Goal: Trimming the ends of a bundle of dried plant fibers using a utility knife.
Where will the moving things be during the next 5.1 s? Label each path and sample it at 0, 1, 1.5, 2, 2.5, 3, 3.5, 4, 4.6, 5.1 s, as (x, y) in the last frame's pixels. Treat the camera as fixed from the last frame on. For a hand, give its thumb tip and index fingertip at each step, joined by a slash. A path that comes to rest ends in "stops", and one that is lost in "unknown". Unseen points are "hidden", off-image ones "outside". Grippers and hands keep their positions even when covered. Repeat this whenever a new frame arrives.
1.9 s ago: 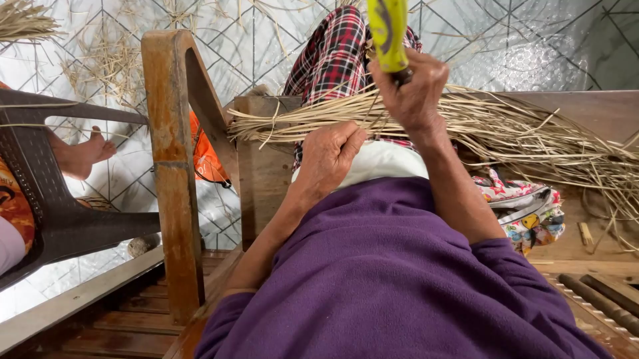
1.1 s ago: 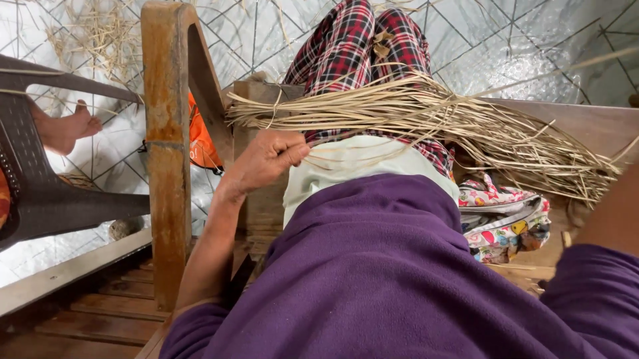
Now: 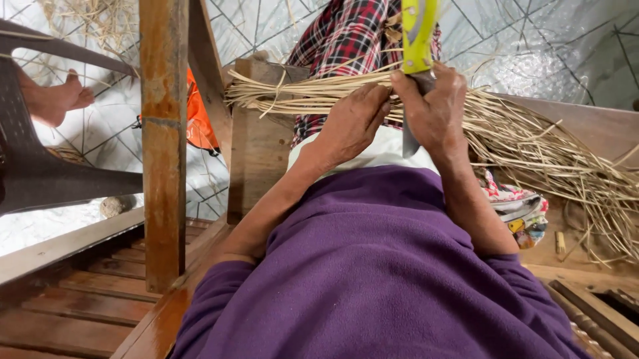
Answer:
knife with yellow-green handle: (417, 68) (486, 59) outside (549, 51) (426, 72) (409, 78) (439, 63) (566, 17) (611, 68) (392, 81)
single dried fiber strand: (393, 94) (432, 102) (417, 122) (384, 112) (396, 94) (391, 94) (413, 101) (442, 103) (380, 101) (380, 99)
left hand: (389, 106)/(386, 103) (402, 124)/(389, 144) (367, 134)/(348, 153) (373, 112)/(363, 131) (391, 108)/(384, 123) (401, 112)/(394, 118) (410, 115)/(399, 131) (382, 141)/(370, 161) (370, 107)/(357, 129) (385, 111)/(369, 119)
right hand: (394, 72)/(401, 91) (459, 57)/(470, 75) (631, 31)/(635, 40) unknown

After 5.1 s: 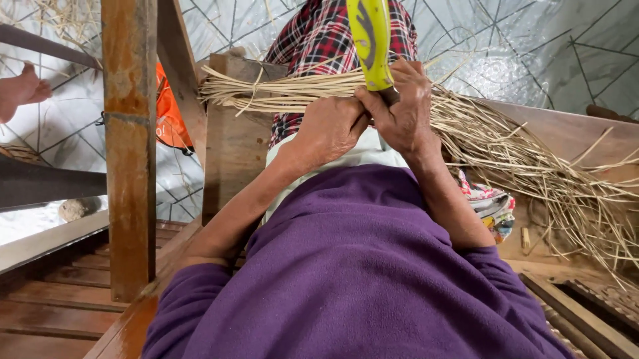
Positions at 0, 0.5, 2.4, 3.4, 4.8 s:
knife with yellow-green handle: (378, 82) (386, 86) (592, 73) (399, 138) (567, 72)
single dried fiber strand: (365, 100) (370, 95) (415, 52) (401, 82) (425, 112)
left hand: (370, 112)/(353, 120) (372, 111)/(358, 121) (356, 91)/(340, 115) (368, 99)/(356, 119) (358, 138)/(336, 160)
right hand: (359, 86)/(380, 99) (366, 84)/(389, 101) outside/(610, 67) (369, 119)/(365, 89) (549, 58)/(589, 76)

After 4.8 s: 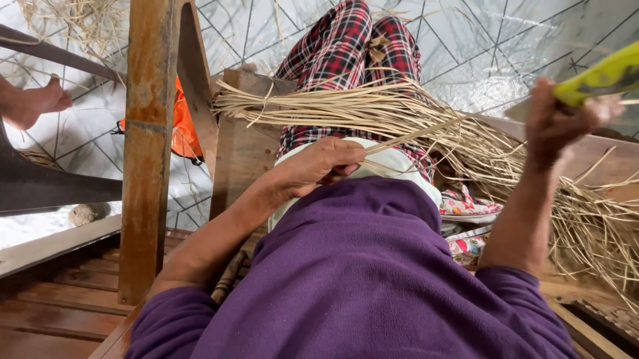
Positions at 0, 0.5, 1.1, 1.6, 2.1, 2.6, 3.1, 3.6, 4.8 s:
knife with yellow-green handle: (564, 95) (562, 90) (560, 82) (390, 88) (388, 89) (470, 42) (480, 56) (421, 65) (387, 87)
single dried fiber strand: (429, 130) (454, 133) (396, 89) (373, 103) (376, 107) (391, 109) (353, 94) (372, 72) (372, 119)
left hand: (366, 152)/(345, 172) (311, 150)/(313, 160) (358, 109)/(337, 124) (370, 114)/(360, 125) (377, 119)/(361, 129) (337, 151)/(315, 163) (235, 112)/(213, 130) (377, 102)/(385, 83) (371, 127)/(357, 144)

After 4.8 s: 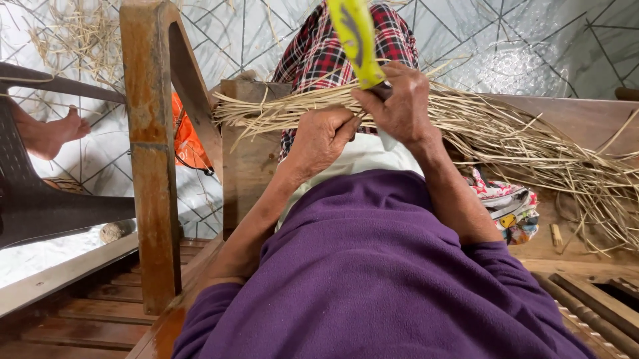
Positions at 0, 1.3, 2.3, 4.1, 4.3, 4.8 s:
knife with yellow-green handle: (370, 78) hidden (380, 74) hidden (459, 73) (372, 88)
single dried fiber strand: (359, 112) (350, 107) (371, 116) (335, 103) (355, 98) (354, 104)
left hand: (358, 120)/(347, 139) (339, 118)/(330, 137) (363, 126)/(349, 141) (326, 114)/(320, 137) (342, 111)/(333, 132) (366, 114)/(351, 132)

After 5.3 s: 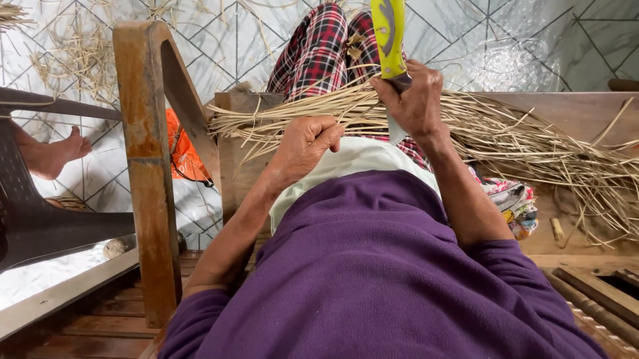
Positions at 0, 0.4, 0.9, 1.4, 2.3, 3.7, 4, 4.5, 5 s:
knife with yellow-green handle: (393, 72) (457, 50) (613, 58) (558, 69) (416, 100) (422, 99) (421, 100) (432, 95) (432, 97)
single dried fiber strand: (357, 105) (373, 101) (410, 106) (350, 120) (378, 114) (387, 115) (385, 116) (392, 126) (391, 126)
left hand: (343, 128)/(334, 152) (310, 132)/(303, 157) (290, 129)/(282, 152) (349, 130)/(344, 145) (373, 115)/(372, 134) (381, 120)/(375, 135) (384, 121)/(376, 137) (389, 139)/(379, 145) (391, 134)/(380, 143)
right hand: (374, 76)/(391, 86) (435, 55)/(442, 66) (578, 52)/(580, 69) unknown

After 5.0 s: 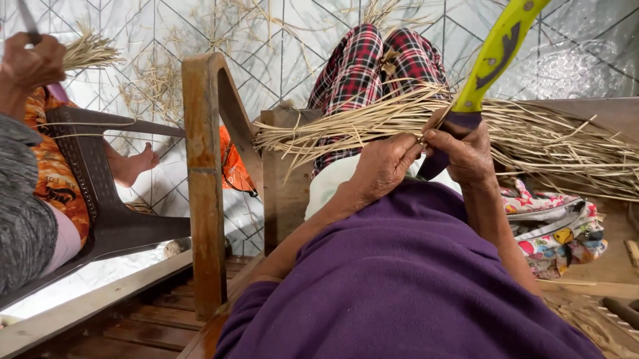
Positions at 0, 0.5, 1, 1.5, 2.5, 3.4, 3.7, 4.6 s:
knife with yellow-green handle: (466, 108) (468, 112) (466, 109) (473, 103) (464, 100) (475, 90) (504, 82) (535, 67)
single dried fiber strand: (423, 138) (427, 135) (426, 131) (426, 136) (421, 130) (427, 134) (439, 126) (433, 124)
left hand: (423, 145)/(413, 154) (427, 138)/(424, 153) (419, 137)/(414, 148) (419, 141)/(411, 154) (417, 137)/(407, 146) (422, 144)/(412, 152) (418, 149)/(407, 155) (385, 163)/(375, 171)
right hand: (424, 134)/(426, 128) (425, 135)/(427, 130) (426, 131)/(426, 124) (435, 129)/(431, 125) (423, 130)/(424, 124) (438, 116)/(444, 109) (461, 103)/(467, 96) (499, 79)/(496, 74)

